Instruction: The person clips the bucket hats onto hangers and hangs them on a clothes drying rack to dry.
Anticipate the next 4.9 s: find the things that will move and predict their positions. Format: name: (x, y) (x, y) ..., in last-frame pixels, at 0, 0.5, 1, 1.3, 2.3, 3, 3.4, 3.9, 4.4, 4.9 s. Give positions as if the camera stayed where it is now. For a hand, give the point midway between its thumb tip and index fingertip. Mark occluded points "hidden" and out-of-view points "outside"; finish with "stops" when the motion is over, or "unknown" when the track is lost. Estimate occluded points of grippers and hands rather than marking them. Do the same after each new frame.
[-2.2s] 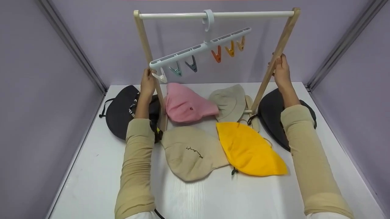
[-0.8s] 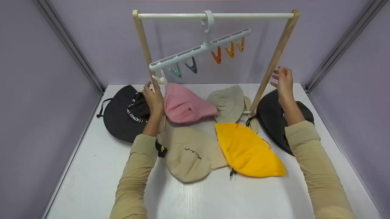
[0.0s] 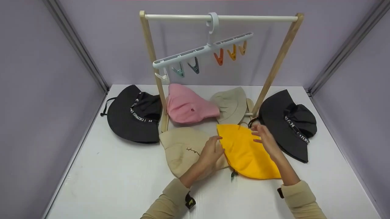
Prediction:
yellow bucket hat: (247, 153) (247, 153) (249, 151) (249, 151) (251, 151) (253, 148) (253, 147) (256, 145) (253, 144) (242, 147)
left hand: (222, 143) (235, 170) (234, 166) (234, 165) (241, 162) (239, 152) (241, 146) (245, 141) (243, 139) (235, 140)
right hand: (255, 126) (244, 160) (241, 171) (241, 172) (244, 165) (255, 156) (259, 147) (260, 140) (258, 137) (245, 139)

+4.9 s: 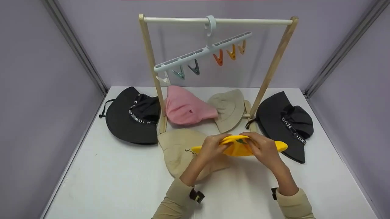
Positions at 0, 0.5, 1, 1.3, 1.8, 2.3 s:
yellow bucket hat: (238, 146) (229, 146) (212, 138) (204, 137) (196, 133) (195, 134)
left hand: (232, 140) (224, 139) (207, 129) (196, 126) (185, 123) (185, 123)
right hand: (242, 139) (229, 135) (214, 124) (204, 121) (186, 99) (161, 83)

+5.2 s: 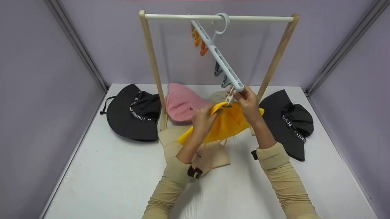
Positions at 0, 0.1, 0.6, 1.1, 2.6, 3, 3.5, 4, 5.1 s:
yellow bucket hat: (225, 122) (226, 122) (228, 123) (226, 122) (249, 108) (257, 95) (245, 99) (244, 101) (245, 102)
left hand: (219, 109) (220, 107) (223, 105) (221, 111) (239, 144) (233, 145) (232, 146) (227, 146) (181, 151)
right hand: (232, 89) (231, 89) (230, 92) (231, 93) (258, 121) (266, 107) (260, 110) (254, 108) (212, 142)

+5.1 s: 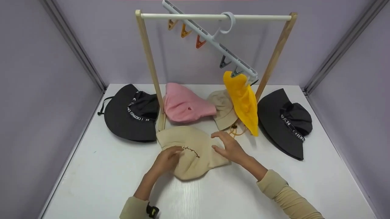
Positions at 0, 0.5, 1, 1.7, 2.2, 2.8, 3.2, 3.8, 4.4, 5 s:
beige bucket hat with black script: (191, 152) (191, 152) (191, 151) (191, 151) (191, 150) (194, 147) (195, 145) (201, 141) (206, 137) (209, 134)
left hand: (179, 152) (168, 158) (171, 158) (173, 156) (174, 154) (178, 154) (182, 153) (192, 152) (199, 143) (200, 145)
right hand: (211, 142) (199, 164) (200, 166) (201, 164) (202, 160) (205, 152) (208, 143) (212, 133) (214, 124) (211, 120)

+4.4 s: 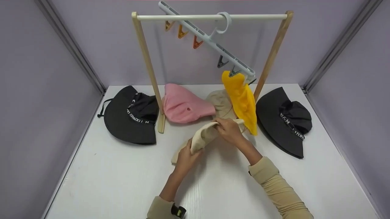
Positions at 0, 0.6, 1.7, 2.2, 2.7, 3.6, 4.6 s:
beige bucket hat with black script: (204, 137) (206, 134) (218, 133) (217, 127) (219, 125) (222, 136) (224, 137)
left hand: (198, 143) (200, 145) (216, 128) (212, 117) (215, 117) stops
right hand: (212, 124) (210, 120) (213, 104) (216, 102) (216, 101) (226, 84) (241, 72)

